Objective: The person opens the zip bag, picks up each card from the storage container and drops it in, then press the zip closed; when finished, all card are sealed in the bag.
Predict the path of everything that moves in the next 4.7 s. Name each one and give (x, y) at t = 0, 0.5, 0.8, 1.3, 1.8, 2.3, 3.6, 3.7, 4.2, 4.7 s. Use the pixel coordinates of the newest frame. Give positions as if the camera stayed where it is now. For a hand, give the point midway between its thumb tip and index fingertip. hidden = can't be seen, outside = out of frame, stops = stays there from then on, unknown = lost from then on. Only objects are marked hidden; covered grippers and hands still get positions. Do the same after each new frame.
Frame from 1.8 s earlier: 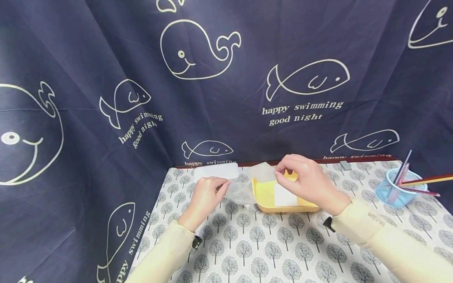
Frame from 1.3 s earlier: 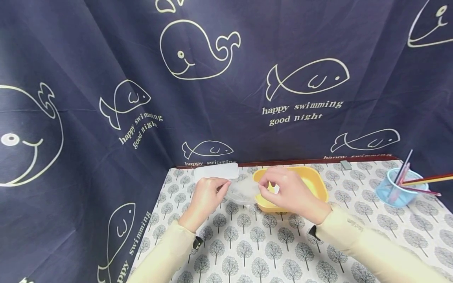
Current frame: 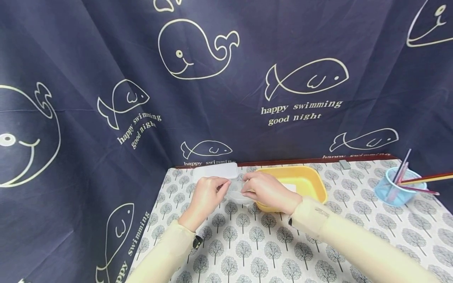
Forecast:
translucent white square card: (290, 188) (290, 188) (290, 188) (290, 188) (290, 188) (290, 188) (290, 188) (290, 188) (281, 190) (281, 190)
right hand: (246, 195) (244, 198) (244, 198) (247, 190) (264, 177) (283, 180) (293, 194) (292, 191) (293, 183) (299, 186)

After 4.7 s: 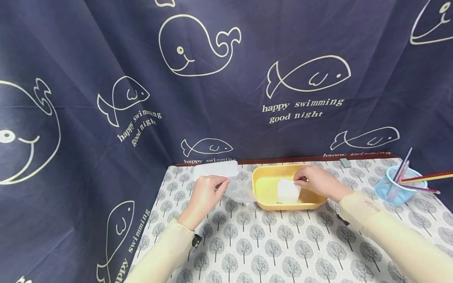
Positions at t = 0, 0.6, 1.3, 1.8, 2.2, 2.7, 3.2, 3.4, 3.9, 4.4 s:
translucent white square card: (288, 189) (284, 179) (271, 174) (251, 188) (242, 193) (238, 193) (237, 192) (236, 192) hidden hidden
right hand: (300, 184) (298, 174) (283, 171) (267, 186) (256, 192) (249, 195) (246, 196) (245, 197) (242, 195) (250, 186)

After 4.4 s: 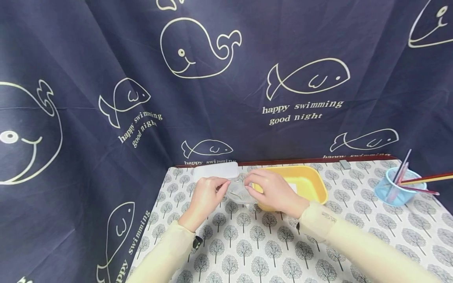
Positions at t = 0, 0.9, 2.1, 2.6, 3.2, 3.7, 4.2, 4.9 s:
translucent white square card: (292, 188) (292, 188) (292, 188) (286, 192) (283, 186) (267, 171) (246, 180) (239, 193)
right hand: (250, 187) (293, 181) (296, 191) (301, 185) (300, 178) (285, 171) (268, 180) (259, 195)

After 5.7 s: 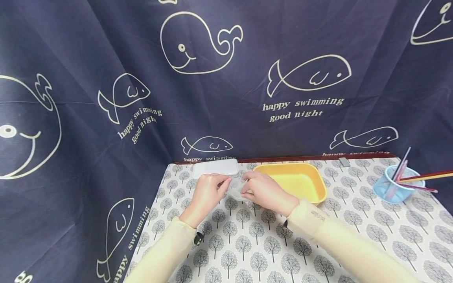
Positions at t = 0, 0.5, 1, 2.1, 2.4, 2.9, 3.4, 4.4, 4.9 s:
left hand: (235, 180) (235, 180) (235, 179) (227, 177) (223, 181) (219, 185) (229, 186) (231, 185) (227, 186)
right hand: (246, 195) (245, 194) (249, 184) (252, 181) (251, 179) (245, 183) (241, 186) stops

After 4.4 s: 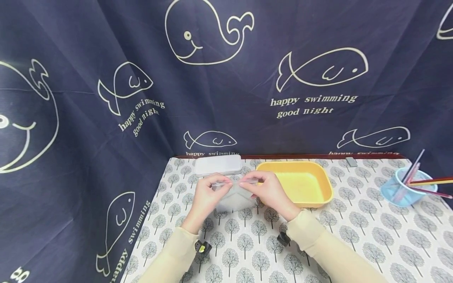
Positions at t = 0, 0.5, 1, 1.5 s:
left hand: (236, 184) (232, 184) (225, 183) (223, 186)

